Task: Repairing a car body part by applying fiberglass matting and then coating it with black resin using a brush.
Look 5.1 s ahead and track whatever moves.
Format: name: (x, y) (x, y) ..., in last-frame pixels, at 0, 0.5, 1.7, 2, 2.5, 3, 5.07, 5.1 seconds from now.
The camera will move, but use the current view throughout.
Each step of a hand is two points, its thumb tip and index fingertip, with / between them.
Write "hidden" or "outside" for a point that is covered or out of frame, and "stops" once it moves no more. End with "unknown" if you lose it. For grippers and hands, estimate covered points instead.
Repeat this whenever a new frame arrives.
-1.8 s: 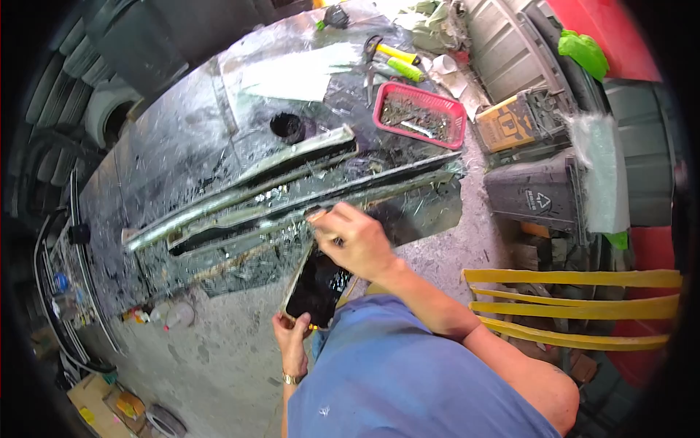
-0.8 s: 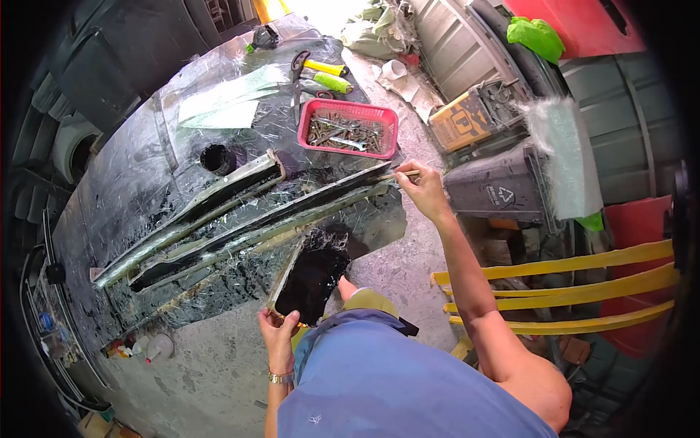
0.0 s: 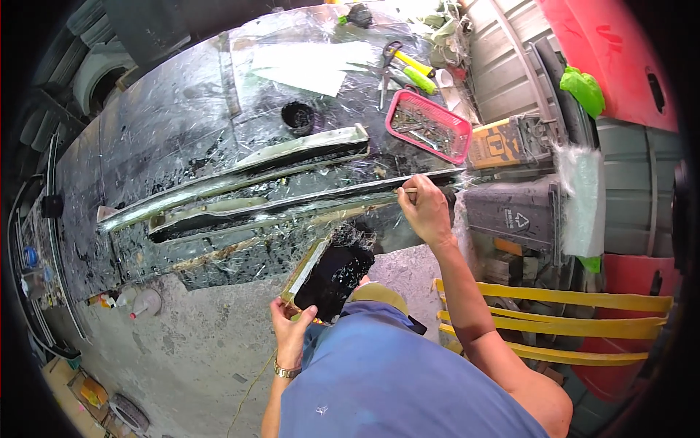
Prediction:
rectangular black resin container: (330, 274) (287, 288) (351, 261) (353, 263) (319, 282) (279, 298) (309, 283) (310, 284)
wooden-handled paintbrush: (400, 191) (320, 212) (462, 194) (459, 183) (400, 192) (344, 201) (393, 190) (394, 191)
left hand: (315, 308)/(290, 297) (271, 324)/(251, 311) (331, 297)/(306, 284) (335, 301)/(309, 289) (305, 321)/(280, 307) (265, 340)/(244, 324) (299, 323)/(279, 316) (298, 324)/(281, 319)
right hand: (402, 191)/(411, 191) (321, 211)/(330, 209) (471, 195)/(468, 197) (461, 182)/(466, 182) (401, 192)/(409, 190) (343, 201)/(351, 201) (405, 189)/(403, 191) (405, 188)/(404, 190)

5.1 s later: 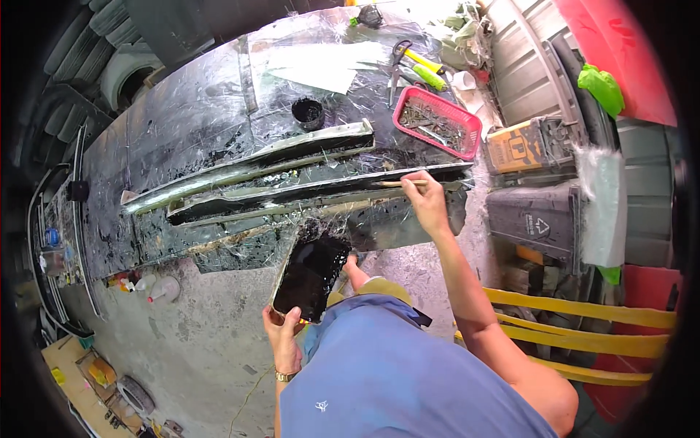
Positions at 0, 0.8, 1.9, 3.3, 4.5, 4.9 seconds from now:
rectangular black resin container: (312, 272) (240, 302) (220, 287) (218, 310) (330, 270) (369, 260)
wooden-handled paintbrush: (396, 184) (317, 199) (237, 222) (240, 213) (375, 239) (459, 175)
left hand: (295, 309)/(281, 304) (221, 336)/(210, 321) (208, 318)/(197, 305) (210, 343)/(203, 334) (311, 309)/(292, 297) (351, 297)/(328, 284)
right hand: (407, 181)/(406, 183) (315, 198)/(324, 198) (236, 223)/(242, 223) (245, 223)/(240, 212) (390, 232)/(384, 230) (465, 178)/(462, 176)

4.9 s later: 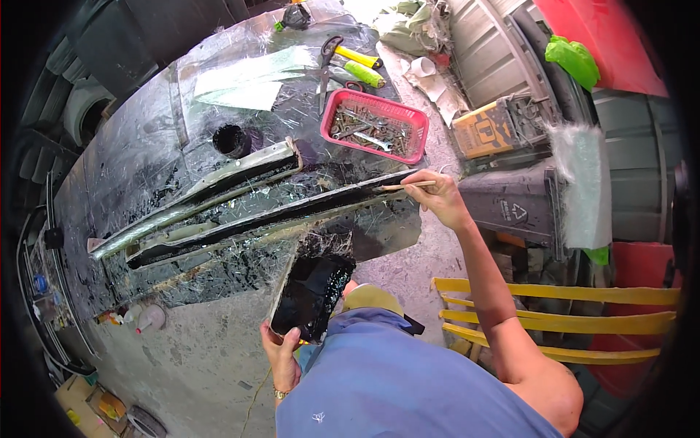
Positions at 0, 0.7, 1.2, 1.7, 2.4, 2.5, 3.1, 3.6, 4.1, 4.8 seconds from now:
rectangular black resin container: (313, 288) (301, 303) (302, 303) (252, 336) (206, 345) (203, 347) stops
wooden-handled paintbrush: (402, 186) (407, 196) (410, 183) (364, 196) (269, 224) (262, 223) (213, 240) (190, 248) (197, 246) (192, 253)
left hand: (296, 329)/(276, 316) (285, 340)/(260, 321) (286, 339)/(260, 321) (240, 378)/(225, 360) (185, 381)/(185, 366) stops
right hand: (410, 188)/(406, 186) (414, 201)/(414, 198) (410, 184)/(417, 183) (361, 197)/(369, 193) (270, 225)/(271, 215) (264, 225)/(267, 216) (217, 245)/(218, 240) (191, 250)/(193, 246) (202, 252)/(201, 244) (199, 260)/(195, 253)

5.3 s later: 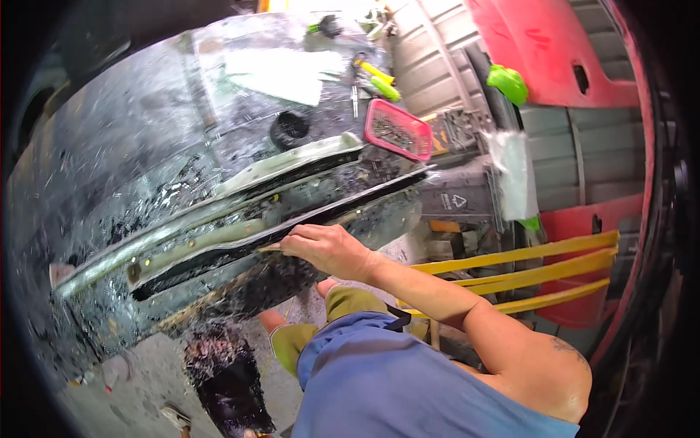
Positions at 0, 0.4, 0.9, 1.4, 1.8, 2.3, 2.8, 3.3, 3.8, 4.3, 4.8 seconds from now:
rectangular black resin container: (227, 383) (219, 376) (231, 381) (310, 360) (295, 366) (268, 390) (234, 392) (260, 376) (308, 353) (348, 306) (341, 327)
wooden-handled paintbrush: (273, 249) (389, 195) (438, 173) (439, 172) (401, 187) (326, 218) (325, 239) (442, 176) (463, 170) (430, 284) (355, 316)
long black-coated fiberglass car part: (284, 230) (284, 230) (284, 230) (284, 230) (284, 230) (284, 230) (284, 230) (284, 230) (284, 230) (284, 230) (276, 205)
left hand: (242, 427)/(251, 421) (245, 409)/(250, 411) (266, 424)/(278, 435) (353, 397)/(322, 387) (342, 401)/(303, 391) (295, 435)/(269, 422) (298, 387)/(286, 370) (318, 387)/(298, 374) (348, 391)/(328, 383) (375, 344)/(344, 340) (371, 362)/(339, 357)
right hand: (298, 254)/(291, 248) (408, 195)/(404, 189) (448, 173)/(444, 170) (448, 176)/(446, 171) (411, 193)/(412, 188) (335, 229)/(339, 221) (347, 248)/(342, 237) (454, 174)/(453, 174) (466, 174)/(468, 171) (437, 280)/(433, 270) (357, 198)/(355, 188)

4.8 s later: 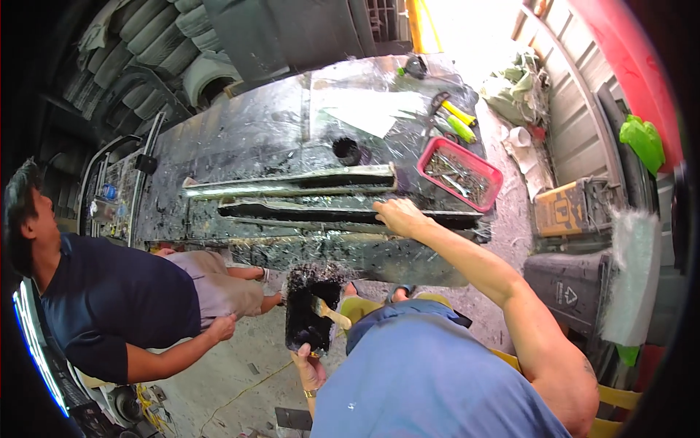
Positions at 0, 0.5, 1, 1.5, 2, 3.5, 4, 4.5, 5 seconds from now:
rectangular black resin container: (312, 310) (278, 302) (271, 300) (264, 298) (257, 295) (290, 261) (287, 254) (282, 253) (255, 257)
wooden-handled paintbrush: (330, 313) (299, 311) (291, 304) (283, 298) (276, 291) (290, 250) (302, 238) (312, 222) (290, 189)
long black-coated fiberglass car part: (350, 215) (360, 182) (309, 119) (320, 136) (311, 127) (328, 130) stops
left hand: (304, 347)/(297, 331) (268, 338)/(263, 321) unknown
right hand: (377, 219)/(383, 212) (391, 178)/(395, 167) (306, 109)/(312, 103) (325, 123)/(328, 117) (334, 125)/(338, 118) (306, 258)/(297, 248) (307, 247)/(299, 236) (324, 216)/(320, 216) (299, 202)/(292, 189)

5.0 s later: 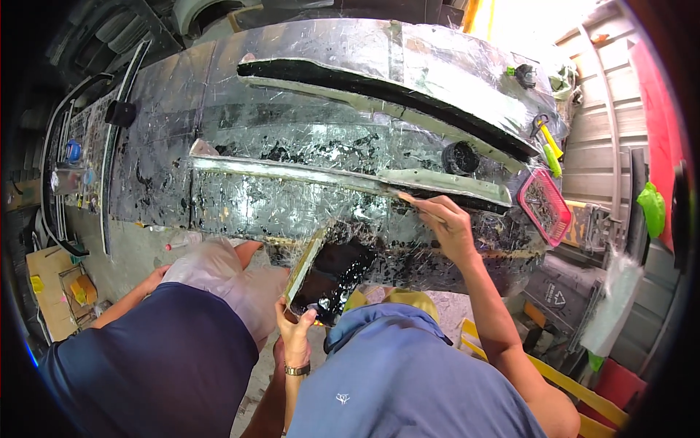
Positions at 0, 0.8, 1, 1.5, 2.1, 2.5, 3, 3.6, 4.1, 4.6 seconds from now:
rectangular black resin container: (331, 274) (333, 254) (318, 263) (296, 266) (276, 262) (297, 257) (307, 246) (302, 255) (271, 258) (283, 257)
wooden-handled paintbrush: (409, 198) (397, 207) (399, 202) (344, 193) (313, 184) (311, 241) (362, 189) (393, 194) (379, 195) (394, 194)
left hand: (314, 312)/(292, 294) (315, 291)/(298, 282) (299, 299)/(285, 287) (282, 302)/(270, 293) (273, 297)/(259, 302) (282, 292)/(265, 282) (290, 285)/(274, 280) (281, 291)/(267, 282) (254, 292)/(242, 279) (267, 292)/(252, 283)
right hand: (420, 218)/(417, 202) (410, 220)/(405, 208) (412, 220)/(407, 205) (351, 205)/(352, 200) (327, 195)/(327, 189) (321, 254)/(315, 243) (371, 202)/(367, 190) (398, 204)/(397, 194) (389, 207)/(386, 198) (407, 202)/(406, 193)

